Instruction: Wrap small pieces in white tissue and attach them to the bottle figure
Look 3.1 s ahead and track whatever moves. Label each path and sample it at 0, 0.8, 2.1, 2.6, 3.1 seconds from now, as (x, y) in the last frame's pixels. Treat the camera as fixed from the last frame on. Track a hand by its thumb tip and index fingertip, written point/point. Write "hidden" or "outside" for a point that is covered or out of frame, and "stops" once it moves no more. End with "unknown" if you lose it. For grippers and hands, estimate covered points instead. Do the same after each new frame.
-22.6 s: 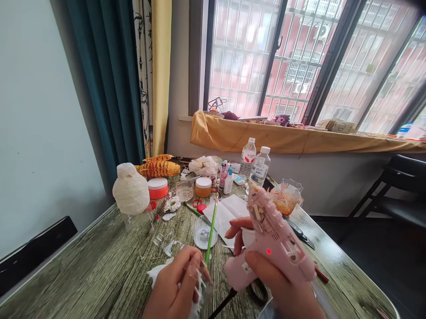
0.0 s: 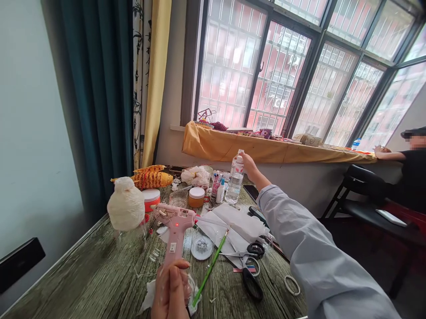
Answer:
right hand: (234, 154)/(235, 153) (238, 153)/(238, 153) (236, 155)/(235, 155) (266, 170)/(269, 168) (271, 186)/(273, 185)

